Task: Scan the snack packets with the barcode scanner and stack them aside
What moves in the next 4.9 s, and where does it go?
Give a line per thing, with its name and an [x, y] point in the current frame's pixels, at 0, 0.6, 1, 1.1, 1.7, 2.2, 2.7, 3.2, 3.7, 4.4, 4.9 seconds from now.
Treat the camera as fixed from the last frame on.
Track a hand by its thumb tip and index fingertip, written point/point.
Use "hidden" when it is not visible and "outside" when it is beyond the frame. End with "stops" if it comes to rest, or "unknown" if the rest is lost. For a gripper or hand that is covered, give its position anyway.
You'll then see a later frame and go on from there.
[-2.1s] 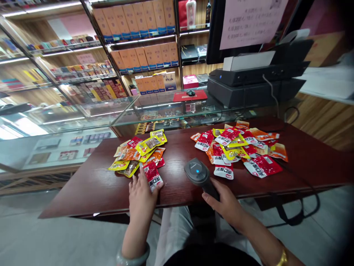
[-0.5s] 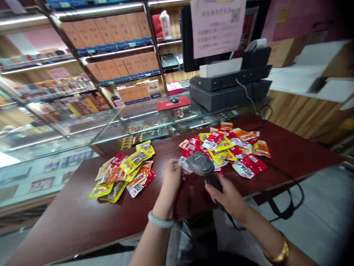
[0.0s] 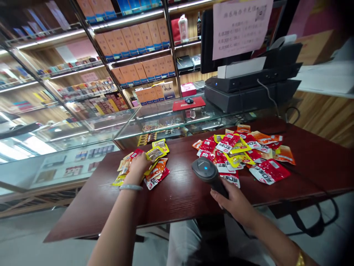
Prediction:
gray handheld barcode scanner: [207, 173] [209, 175] [207, 176] [207, 177] [213, 168] [217, 161] [219, 167] [214, 167] [215, 157] [192, 162] [182, 169]
yellow snack packet: [153, 155] [164, 153] [181, 151] [182, 151] [189, 150] [192, 150] [206, 148] [206, 148] hidden hidden hidden
yellow snack packet: [161, 146] [161, 146] [161, 146] [161, 146] [161, 146] [161, 146] [163, 145] [168, 142] [192, 151] [206, 157] [206, 157]
yellow snack packet: [153, 164] [153, 164] [153, 164] [153, 164] [153, 164] [153, 164] [153, 164] [153, 164] [153, 164] [160, 161] [156, 162]
left hand: [150, 159]/[148, 160] [158, 150]/[155, 156] [175, 148]/[172, 155] unknown
right hand: [206, 189]/[207, 187] [208, 192]/[205, 184] [206, 197]/[204, 188] [206, 198]/[205, 189] [211, 188]/[211, 181] [213, 178]/[217, 180] [216, 185]/[219, 183] [214, 185]/[213, 180] [210, 174]/[216, 176] [192, 176]/[195, 176] [179, 186]/[185, 182]

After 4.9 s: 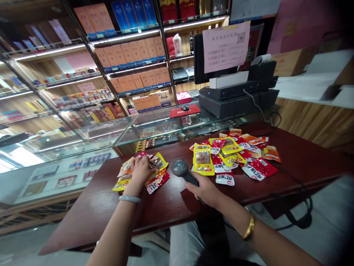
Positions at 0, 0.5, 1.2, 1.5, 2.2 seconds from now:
gray handheld barcode scanner: [181, 170] [174, 166] [176, 160] [185, 160] [195, 165]
yellow snack packet: [157, 165] [155, 158] [160, 159] [169, 159] [208, 155]
orange snack packet: [157, 178] [157, 178] hidden hidden [159, 167]
left hand: [155, 169]/[151, 165] [149, 157]/[152, 159] [153, 155]/[156, 154] [165, 154]/[165, 156] [171, 167]/[170, 163]
right hand: [180, 186]/[185, 182] [173, 180]/[177, 177] [174, 176]/[179, 174] [182, 175]/[187, 174] [192, 179]/[195, 177]

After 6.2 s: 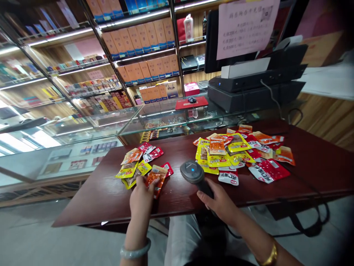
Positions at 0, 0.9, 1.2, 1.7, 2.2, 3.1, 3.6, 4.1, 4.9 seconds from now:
gray handheld barcode scanner: [195, 176] [221, 159] [220, 160] [198, 175] [196, 176] [211, 163] [204, 168] [200, 168] [206, 162]
orange snack packet: [157, 179] [205, 153] [221, 144] hidden hidden hidden hidden hidden hidden
red and white snack packet: [167, 170] [167, 170] [167, 170] [166, 174] [179, 170] [190, 176] stops
red and white snack packet: [153, 154] [153, 154] [153, 154] [153, 154] [153, 154] [153, 154] [167, 160] [179, 160] hidden
right hand: [193, 192]/[193, 188] [216, 174]/[215, 171] [217, 176]/[218, 174] [197, 191]/[195, 182] [194, 194]/[192, 184] [206, 178]/[212, 183] [200, 183]/[202, 180] [199, 184]/[196, 176] [201, 179]/[202, 176]

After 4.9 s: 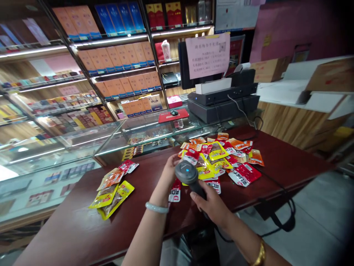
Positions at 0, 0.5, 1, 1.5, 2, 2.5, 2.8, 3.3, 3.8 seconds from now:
gray handheld barcode scanner: [189, 176] [185, 179] [182, 182] [182, 183] [177, 176] [159, 178] [151, 192] [157, 195] [153, 201]
red and white snack packet: [128, 167] [128, 167] [154, 172] [163, 174] [168, 173] [173, 171] [170, 177] stops
yellow snack packet: [117, 199] [117, 199] [117, 199] [117, 199] [117, 199] [117, 199] [124, 194] [140, 206] [138, 202]

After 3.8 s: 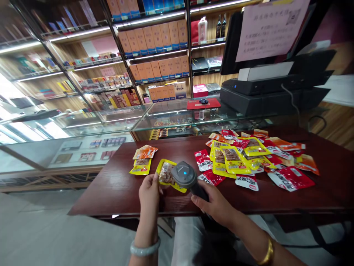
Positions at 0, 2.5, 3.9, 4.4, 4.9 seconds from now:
gray handheld barcode scanner: [187, 177] [177, 168] [188, 163] [196, 159] [190, 162]
yellow snack packet: [170, 175] [201, 161] stops
yellow snack packet: [141, 166] [158, 169] [205, 152] stops
orange snack packet: [146, 152] [146, 152] hidden [202, 143] [202, 143]
orange snack packet: hidden [146, 151] [146, 151] [146, 151] [157, 155]
left hand: [158, 168]/[158, 178] [165, 168]/[156, 171] unknown
right hand: [186, 197]/[183, 189] [175, 183]/[179, 183] [187, 177]/[190, 179] [193, 171]/[195, 174] [188, 174]/[187, 173]

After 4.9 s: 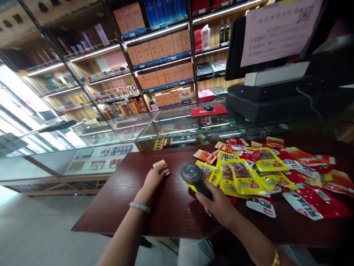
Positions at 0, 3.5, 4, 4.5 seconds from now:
gray handheld barcode scanner: [194, 177] [199, 148] [195, 153] [201, 147]
yellow snack packet: [206, 174] [180, 160] [171, 159] [163, 159]
orange snack packet: [161, 167] [155, 180] stops
left hand: [164, 170]/[167, 166] [181, 158]/[174, 160] unknown
right hand: [192, 193]/[191, 190] [196, 163]/[202, 164] [197, 169]/[199, 167] [202, 161]/[205, 161]

